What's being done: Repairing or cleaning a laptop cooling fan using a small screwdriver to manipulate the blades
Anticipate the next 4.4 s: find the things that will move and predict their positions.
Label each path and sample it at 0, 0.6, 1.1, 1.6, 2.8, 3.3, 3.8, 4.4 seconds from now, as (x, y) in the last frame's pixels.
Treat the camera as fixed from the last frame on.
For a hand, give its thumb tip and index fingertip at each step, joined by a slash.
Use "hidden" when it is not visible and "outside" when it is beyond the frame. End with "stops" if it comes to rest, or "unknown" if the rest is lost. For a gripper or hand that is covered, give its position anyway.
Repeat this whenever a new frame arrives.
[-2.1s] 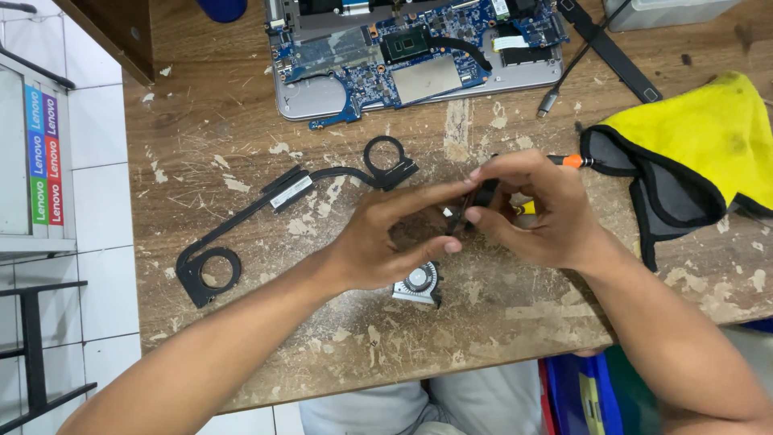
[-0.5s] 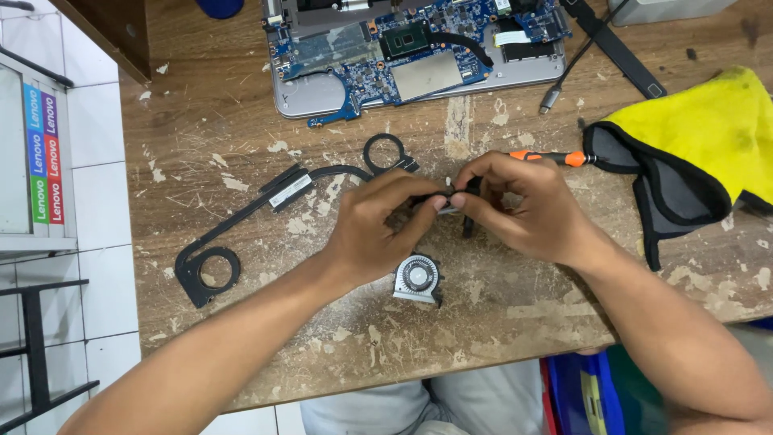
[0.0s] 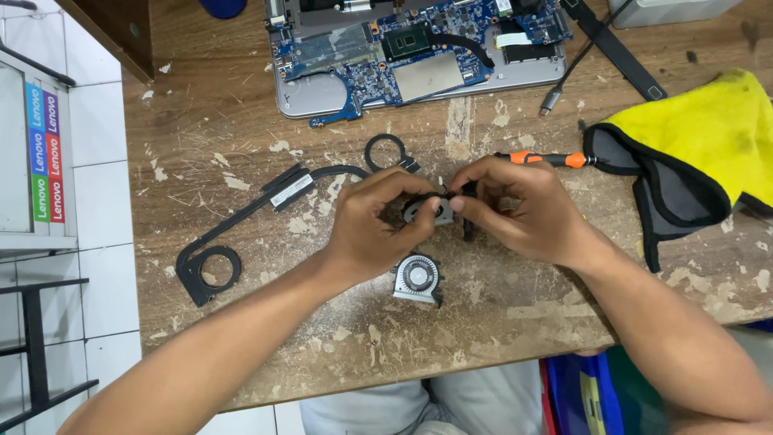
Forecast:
round silver and black fan housing plate: (430, 210) (432, 210) (431, 210) (435, 205) (440, 208) (439, 207) (433, 207) (443, 198)
small black cleaning brush: (469, 210) (471, 212) (470, 212) (475, 211) (482, 223) stops
left hand: (433, 201)/(434, 200) (440, 202)/(443, 194) (437, 201)/(440, 198) (441, 196)/(447, 191) (442, 203)/(439, 208) (445, 199)/(447, 197) (440, 204)/(446, 203) (440, 203)/(453, 203)

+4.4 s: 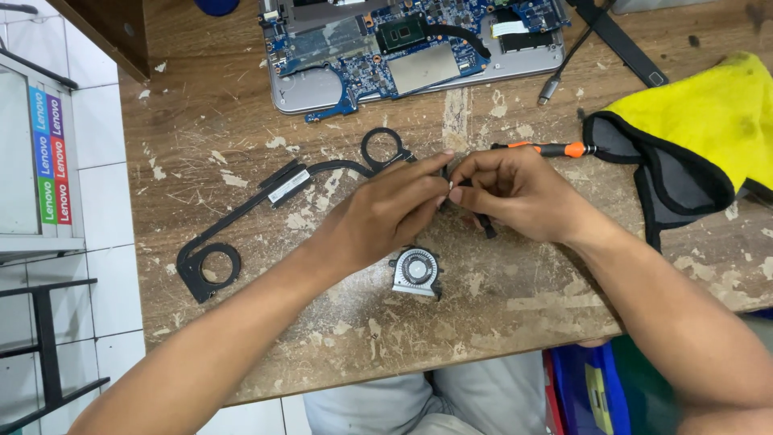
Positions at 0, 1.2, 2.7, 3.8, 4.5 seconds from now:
small black cleaning brush: (481, 215) (483, 212) (485, 209) (492, 212) (509, 211)
left hand: (437, 196)/(449, 195) (428, 198)/(441, 201) (446, 222)/(445, 180) (450, 214)/(429, 171) (464, 233)/(429, 141)
right hand: (452, 198)/(443, 198) (455, 195)/(446, 192) (462, 195)/(454, 192) (467, 200)/(458, 194) (478, 201)/(473, 198)

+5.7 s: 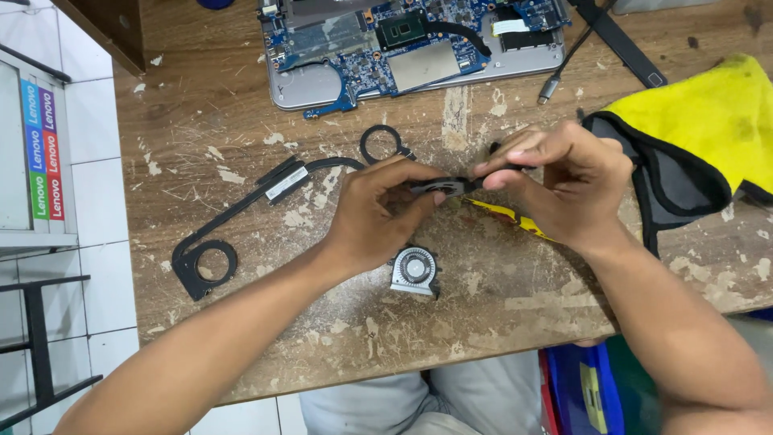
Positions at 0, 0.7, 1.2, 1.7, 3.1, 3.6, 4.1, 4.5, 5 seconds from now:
round silver and black fan housing plate: (440, 186) (442, 197) (442, 191) (438, 181) (436, 184) (418, 177) (420, 180) (419, 180) (424, 185)
small black cleaning brush: (505, 174) (503, 170) (496, 171) (508, 162) (505, 161) (508, 144) (497, 150) (485, 149) (481, 159)
left hand: (441, 199)/(447, 180) (441, 206)/(455, 188) (443, 203)/(453, 183) (439, 193)/(441, 165) (438, 197)/(438, 168) (425, 182)/(407, 173) (427, 183)/(406, 156) (429, 186)/(425, 156) (433, 193)/(430, 173)
right hand: (483, 186)/(517, 167) (482, 178)/(516, 171) (470, 181)/(502, 176) (490, 164)/(531, 169) (488, 156)/(521, 150) (496, 139)/(527, 133) (489, 143)/(504, 135) (480, 156)/(502, 125) (472, 169)/(495, 147)

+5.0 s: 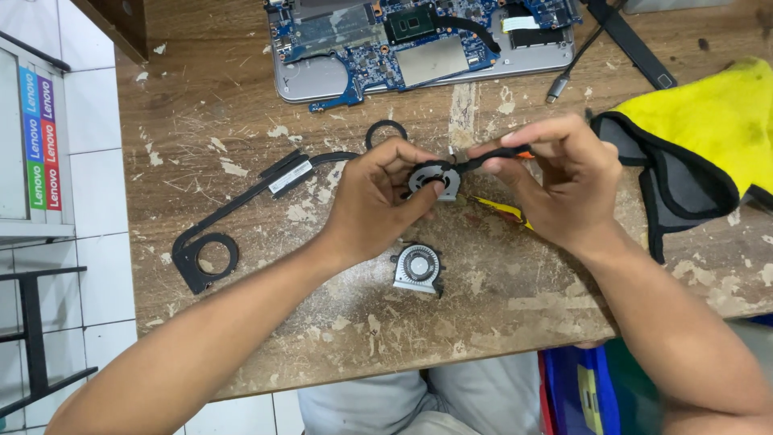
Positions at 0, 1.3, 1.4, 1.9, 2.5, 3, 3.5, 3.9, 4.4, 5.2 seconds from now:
round silver and black fan housing plate: (434, 181) (434, 182) (434, 181) (431, 179) (437, 183) (430, 175) (426, 169) (423, 166) (421, 165) (427, 167)
left hand: (442, 190)/(439, 169) (441, 191)/(432, 167) (439, 190)/(432, 168) (438, 185)/(430, 165) (443, 192)/(430, 175) (435, 180)/(413, 172) (429, 175)/(408, 163) (426, 174)/(403, 157) (424, 171)/(399, 154) (429, 172)/(398, 168)
right hand: (483, 166)/(508, 145) (488, 161)/(514, 150) (503, 165)/(536, 157) (477, 169)/(508, 165) (485, 170)/(509, 166) (480, 162)/(505, 153) (489, 167)/(518, 156) (490, 170)/(514, 157) (477, 171)/(496, 161) (477, 180)/(501, 171)

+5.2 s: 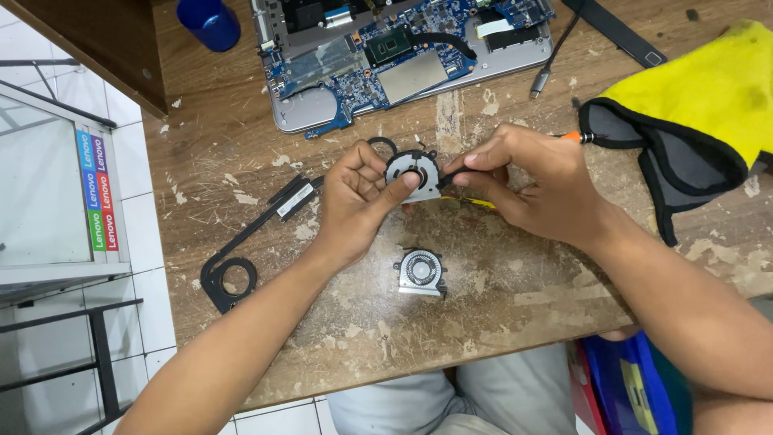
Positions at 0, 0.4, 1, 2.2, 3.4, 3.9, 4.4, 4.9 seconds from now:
round silver and black fan housing plate: (412, 175) (411, 175) (413, 175) (419, 180) (422, 189) (420, 206) (418, 207) (415, 198)
left hand: (414, 180)/(386, 180) (417, 182)/(397, 176) (419, 179)/(420, 172) (425, 183)/(416, 175) (435, 196)/(432, 183) (435, 204)/(436, 194) (438, 205)/(438, 194) (438, 198)/(433, 188)
right hand: (455, 182)/(474, 172) (456, 182)/(472, 172) (456, 185)/(469, 174) (463, 183)/(481, 170) (463, 184)/(483, 175) (454, 175)/(458, 176) (469, 167)/(476, 167) (464, 175)/(477, 172)

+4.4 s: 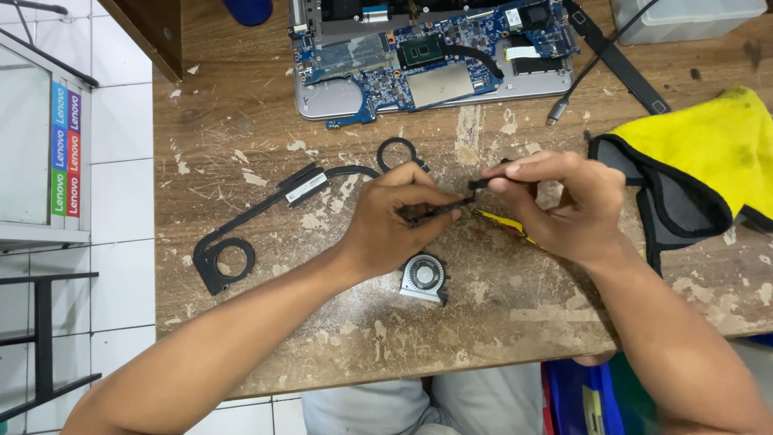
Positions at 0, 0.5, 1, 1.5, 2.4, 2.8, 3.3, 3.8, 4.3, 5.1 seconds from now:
round silver and black fan housing plate: (436, 211) (435, 203) (434, 203) (443, 200) (441, 207) (443, 203) (428, 186) (434, 192) (438, 210) (434, 208)
small black cleaning brush: (498, 180) (498, 183) (498, 184) (496, 179) (496, 184) (496, 182) (463, 130) (482, 145) (481, 166) (478, 164)
left hand: (456, 213)/(458, 202) (457, 206)/(454, 195) (452, 203)/(457, 194) (457, 205)/(461, 195) (461, 210)/(462, 199) (460, 209)/(459, 198) (445, 193)/(446, 188) (449, 203)/(442, 203) (453, 219)/(461, 212) (446, 219)/(450, 207)
right hand: (495, 180)/(505, 180) (489, 186)/(504, 185) (487, 184)/(503, 184) (492, 179)/(499, 178) (495, 186)/(503, 182) (492, 183)/(500, 180) (450, 144)/(446, 105) (466, 153)/(475, 142) (463, 167)/(473, 157) (467, 163)/(475, 165)

